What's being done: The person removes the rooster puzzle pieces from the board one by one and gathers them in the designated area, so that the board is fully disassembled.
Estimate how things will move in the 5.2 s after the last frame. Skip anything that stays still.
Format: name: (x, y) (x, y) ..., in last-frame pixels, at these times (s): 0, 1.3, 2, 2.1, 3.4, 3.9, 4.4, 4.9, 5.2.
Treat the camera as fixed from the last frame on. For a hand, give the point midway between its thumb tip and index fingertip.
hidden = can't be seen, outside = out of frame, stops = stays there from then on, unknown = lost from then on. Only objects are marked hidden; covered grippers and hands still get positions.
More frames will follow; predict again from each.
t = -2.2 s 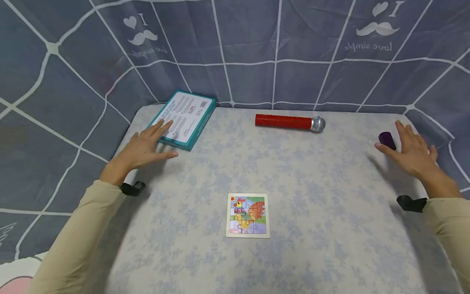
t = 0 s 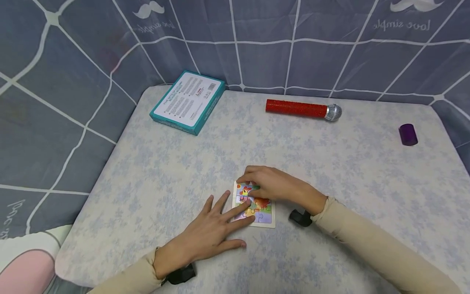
square wooden puzzle board: (254, 205) (254, 205) (255, 203) (255, 203) hidden (261, 190) stops
rooster head puzzle piece: (243, 191) (243, 191) (243, 191) (243, 191) (243, 191) (243, 191) (243, 191) (251, 176) (252, 176)
left hand: (247, 233) (248, 242) stops
right hand: (240, 191) (241, 192) (241, 191) (241, 191) (248, 178) stops

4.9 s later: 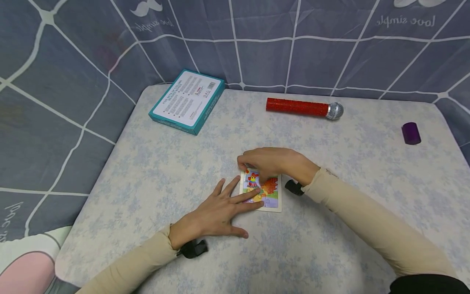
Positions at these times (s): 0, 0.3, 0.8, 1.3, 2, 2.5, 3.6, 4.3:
rooster head puzzle piece: (251, 176) (252, 176) (252, 174) (277, 164) (311, 165) (311, 166) hidden hidden
right hand: (251, 179) (251, 179) (248, 174) (271, 161) (304, 162) (304, 163) (257, 181) (257, 184)

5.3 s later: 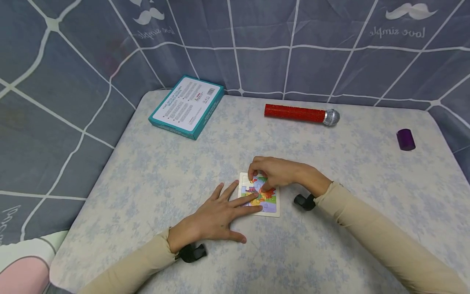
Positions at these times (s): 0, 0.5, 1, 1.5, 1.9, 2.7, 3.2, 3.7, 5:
blue sky puzzle piece: (258, 181) (258, 181) (258, 180) (258, 182) (257, 181) (257, 181) (285, 175) (320, 173) (324, 174)
right hand: (253, 187) (252, 185) (252, 185) (256, 181) (256, 180) (255, 178) (284, 172) (317, 169) (311, 156)

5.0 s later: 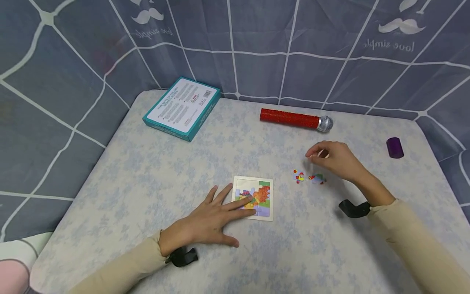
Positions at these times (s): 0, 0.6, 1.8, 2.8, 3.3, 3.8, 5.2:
green and red tail puzzle piece: (264, 187) (264, 187) (264, 187) (266, 187) (286, 179) (327, 181) (338, 181)
right hand: (306, 161) (260, 188) (261, 191) (261, 185) (283, 174) (324, 174) (335, 174)

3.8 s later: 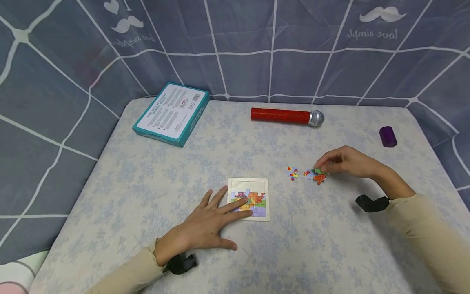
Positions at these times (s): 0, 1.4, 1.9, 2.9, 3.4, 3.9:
green and red tail puzzle piece: (319, 176) (331, 176) stops
right hand: (317, 169) (328, 169) (325, 168) (248, 188) (238, 197) (239, 197)

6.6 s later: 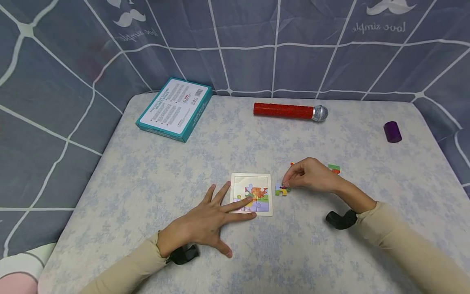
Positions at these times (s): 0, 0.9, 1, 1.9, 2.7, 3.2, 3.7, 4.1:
purple and yellow edge puzzle piece: (282, 190) (296, 187) (296, 187) (298, 187) hidden hidden hidden hidden
right hand: (282, 186) (298, 183) (298, 183) (296, 178) (253, 192) stops

